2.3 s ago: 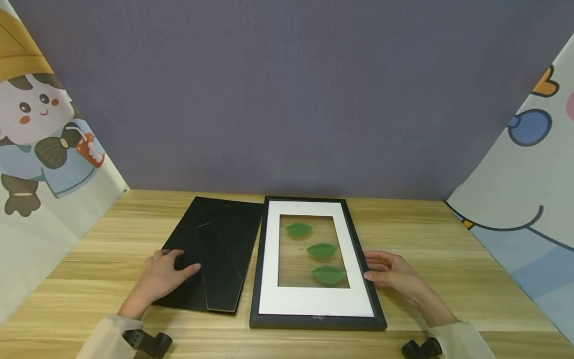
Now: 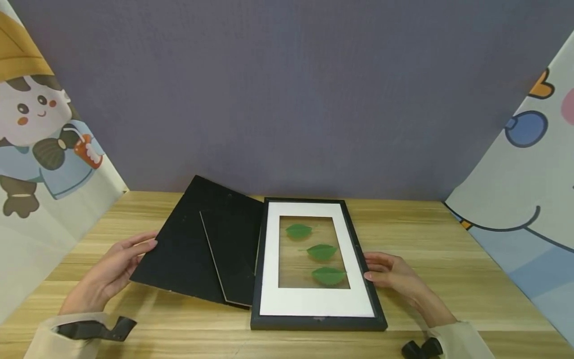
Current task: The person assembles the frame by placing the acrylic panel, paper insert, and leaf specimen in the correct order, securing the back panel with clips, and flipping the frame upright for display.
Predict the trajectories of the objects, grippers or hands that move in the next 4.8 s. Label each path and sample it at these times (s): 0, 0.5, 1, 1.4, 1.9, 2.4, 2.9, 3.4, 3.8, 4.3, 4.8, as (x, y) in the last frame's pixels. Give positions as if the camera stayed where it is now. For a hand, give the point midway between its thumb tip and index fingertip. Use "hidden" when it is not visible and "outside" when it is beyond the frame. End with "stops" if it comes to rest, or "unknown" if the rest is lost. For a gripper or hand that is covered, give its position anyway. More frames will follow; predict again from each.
black back panel with stand: (205, 242) (211, 239) (218, 235) (244, 232) (274, 237) (290, 245) (301, 249) (308, 252) stops

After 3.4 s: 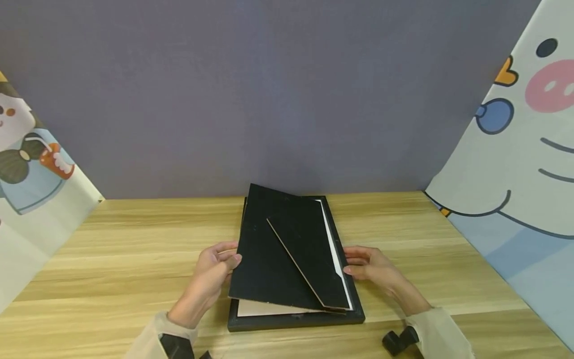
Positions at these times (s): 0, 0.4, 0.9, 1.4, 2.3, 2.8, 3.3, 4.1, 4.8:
left hand: (240, 253) (247, 255) (245, 263) (247, 265) (250, 270) (247, 268) (247, 274) stops

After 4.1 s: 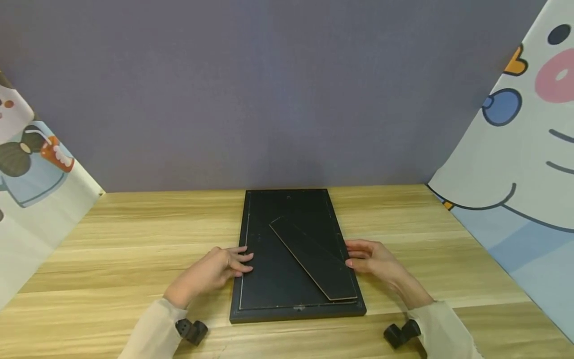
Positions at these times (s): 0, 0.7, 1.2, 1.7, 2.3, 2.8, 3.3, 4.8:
right hand: (348, 254) (347, 254) (347, 254) (348, 254) (347, 253) (348, 254) (350, 251) (309, 299)

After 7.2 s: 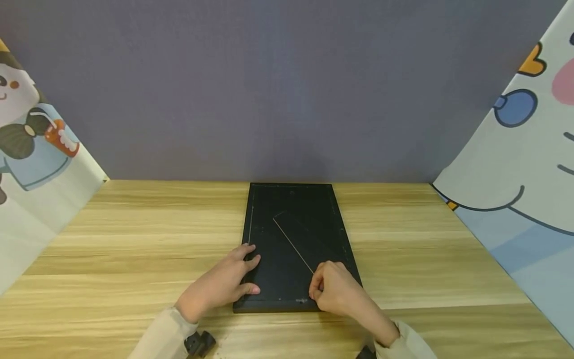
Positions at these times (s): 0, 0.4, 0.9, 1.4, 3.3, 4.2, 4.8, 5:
right hand: (318, 300) (316, 300) (324, 282) (346, 254) (344, 249) (351, 268) stops

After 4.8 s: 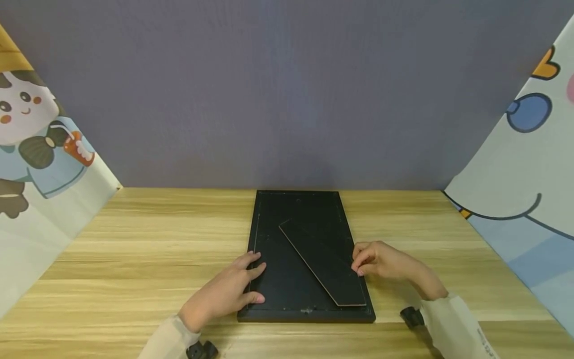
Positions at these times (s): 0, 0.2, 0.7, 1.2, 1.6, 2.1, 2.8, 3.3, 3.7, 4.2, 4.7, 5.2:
right hand: (357, 277) (357, 277) (357, 278) (361, 278) (365, 275) (361, 278) (343, 233) (341, 228) (341, 228) (334, 212) (324, 208) (307, 205)

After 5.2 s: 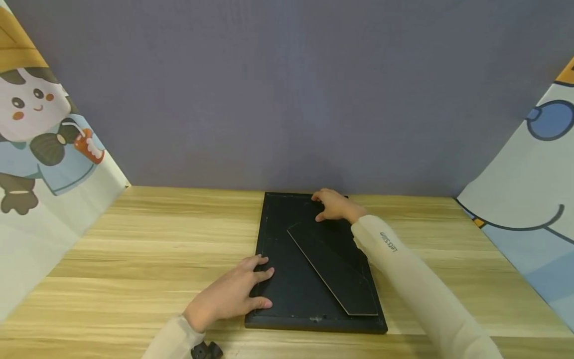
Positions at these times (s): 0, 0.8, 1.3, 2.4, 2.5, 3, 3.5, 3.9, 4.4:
black back panel with stand: (311, 255) (311, 255) (309, 258) (321, 250) (321, 249) (318, 269) stops
black picture frame: (311, 258) (311, 258) (309, 261) (321, 252) (321, 252) (318, 272) stops
right hand: (316, 209) (295, 204) (294, 205) (298, 202) (298, 202) (302, 215) (327, 224) (355, 231) (361, 241)

